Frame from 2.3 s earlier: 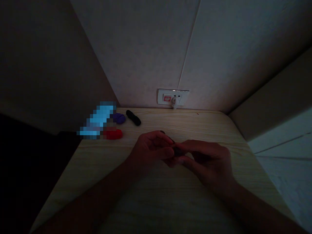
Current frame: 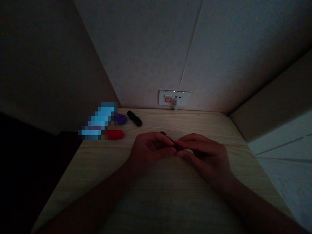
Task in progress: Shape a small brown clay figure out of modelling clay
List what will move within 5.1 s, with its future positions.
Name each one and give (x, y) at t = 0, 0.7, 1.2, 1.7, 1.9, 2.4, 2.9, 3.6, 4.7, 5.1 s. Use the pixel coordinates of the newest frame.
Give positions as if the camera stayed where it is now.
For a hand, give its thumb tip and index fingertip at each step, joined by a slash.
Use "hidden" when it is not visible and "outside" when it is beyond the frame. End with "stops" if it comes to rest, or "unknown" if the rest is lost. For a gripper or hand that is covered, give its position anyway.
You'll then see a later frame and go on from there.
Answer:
brown clay figure: (168, 138) (168, 138) (168, 138) (168, 138) (168, 138) (168, 138) (168, 138) (168, 138) (173, 132) (175, 130)
small brown clay piece: (177, 148) (177, 152) (178, 152) (176, 148) (177, 148) (176, 146) (175, 146) (160, 129) (168, 136) (166, 134)
left hand: (178, 152)/(172, 146) (176, 153)/(172, 149) (179, 156)/(169, 151) (178, 151)/(173, 145) (178, 152)/(175, 146) (175, 147)/(176, 142) (174, 145)/(175, 141) (160, 130)/(157, 125) (171, 139)/(167, 134) (168, 135)/(164, 131)
right hand: (177, 154)/(175, 143) (177, 157)/(176, 147) (176, 160)/(177, 148) (177, 153)/(177, 144) (177, 152)/(177, 144) (177, 149)/(178, 145) (177, 149)/(177, 143) (176, 140)/(181, 143) (175, 142)/(181, 135) (177, 140)/(185, 133)

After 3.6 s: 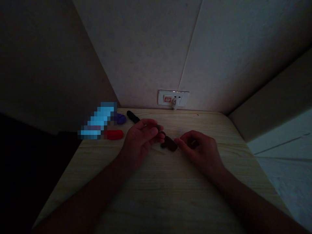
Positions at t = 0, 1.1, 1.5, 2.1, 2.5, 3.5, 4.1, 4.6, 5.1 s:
brown clay figure: (169, 142) (173, 132) (175, 130) (174, 131) (174, 132) (173, 132) (176, 128) (175, 133) (171, 133)
small brown clay piece: (160, 129) (168, 136) (166, 134) (167, 134) (167, 134) (167, 135) (167, 134) (167, 133) hidden
small brown clay piece: hidden hidden (180, 127) (180, 128) (180, 129) (180, 130) (182, 130) (184, 131) (178, 134)
left hand: (160, 130)/(157, 125) (171, 139)/(167, 134) (168, 135)/(164, 131) (168, 136)/(165, 131) (169, 136)/(165, 131) (169, 136)/(168, 132) (158, 129)/(159, 126) (174, 141)/(169, 126) (173, 141)/(168, 128)
right hand: (176, 140)/(181, 143) (175, 142)/(181, 135) (176, 140)/(185, 133) (174, 143)/(180, 135) (173, 144)/(180, 137) (172, 145)/(180, 139) (182, 135)/(182, 132) (182, 141)/(174, 138) (181, 138)/(181, 130)

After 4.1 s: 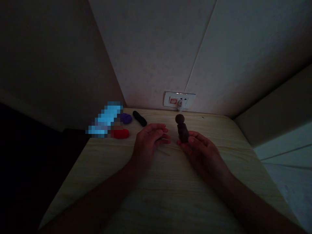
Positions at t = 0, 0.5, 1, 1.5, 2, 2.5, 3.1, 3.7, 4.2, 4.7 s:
brown clay figure: (182, 129) (182, 134) (177, 134) (178, 137) (180, 139) stops
small brown clay piece: (188, 132) (191, 133) (184, 136) (186, 139) (186, 140) (186, 140) (185, 141) (186, 142) (190, 138) (187, 141)
left hand: (164, 130)/(165, 128) (181, 142)/(175, 128) (179, 142)/(173, 129) (181, 147)/(176, 134) (182, 148)/(179, 135) (180, 145)/(178, 135) (179, 146)/(178, 136) (180, 148)/(178, 138) (178, 147)/(178, 134) (179, 149)/(178, 136)
right hand: (188, 137)/(188, 134) (189, 143)/(180, 140) (187, 140)/(187, 132) (186, 144)/(185, 138) (185, 143)/(186, 139) (185, 146)/(185, 138) (185, 147)/(184, 139) (185, 147)/(184, 141) (189, 140)/(190, 136) (187, 146)/(188, 141)

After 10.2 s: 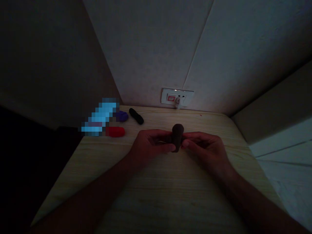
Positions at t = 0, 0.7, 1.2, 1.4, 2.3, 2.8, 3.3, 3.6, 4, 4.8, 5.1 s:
brown clay figure: (177, 138) (177, 139) (177, 138) (178, 138) (175, 137) (171, 131) (162, 123) (145, 106) (153, 113) (162, 146) (162, 150)
small brown clay piece: hidden hidden hidden hidden (183, 138) (178, 131) (170, 122) (153, 103) (161, 111) (167, 150) (167, 151)
brown clay lump: hidden hidden hidden hidden hidden hidden hidden (153, 138) (153, 137) (187, 156) (181, 154)
left hand: (178, 149)/(175, 135) (178, 146)/(176, 136) (178, 148)/(176, 135) (179, 150)/(175, 136) (177, 146)/(174, 132) (173, 139)/(169, 126) (161, 128)/(162, 120) (148, 115)/(147, 107) (154, 116)/(156, 111) (160, 146)/(153, 135) (157, 130)/(153, 130)
right hand: (181, 143)/(181, 135) (181, 145)/(182, 135) (182, 143)/(181, 137) (183, 141)/(181, 141) (180, 143)/(182, 135) (179, 141)/(178, 137) (178, 141)/(174, 139) (173, 142)/(172, 136) (156, 144)/(152, 131) (192, 159)/(185, 152) (187, 160)/(179, 152)

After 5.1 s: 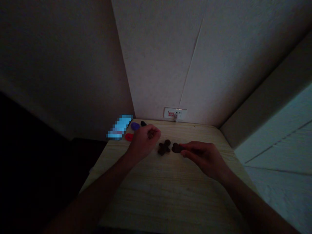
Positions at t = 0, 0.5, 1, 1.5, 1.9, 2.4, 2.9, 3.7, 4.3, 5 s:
brown clay lump: (177, 148) (181, 110) (183, 109) (181, 111) (181, 112) (178, 112) (179, 113) (155, 117) (151, 147) (148, 152)
left hand: (162, 134)/(160, 135) (183, 108)/(182, 101) (188, 115)/(189, 111) (187, 114)/(187, 116) (189, 117)/(190, 115) (186, 113)/(187, 120) (187, 118)/(188, 114) (160, 118)/(160, 122) (153, 148)/(153, 147) (156, 149)/(156, 142)
right hand: (181, 152)/(177, 149) (181, 117)/(180, 110) (188, 116)/(184, 110) (189, 116)/(189, 113) (188, 114)/(186, 114) (184, 122)/(181, 108) (187, 117)/(182, 121) (227, 93)/(222, 91) (204, 101)/(200, 116) (191, 109)/(182, 122)

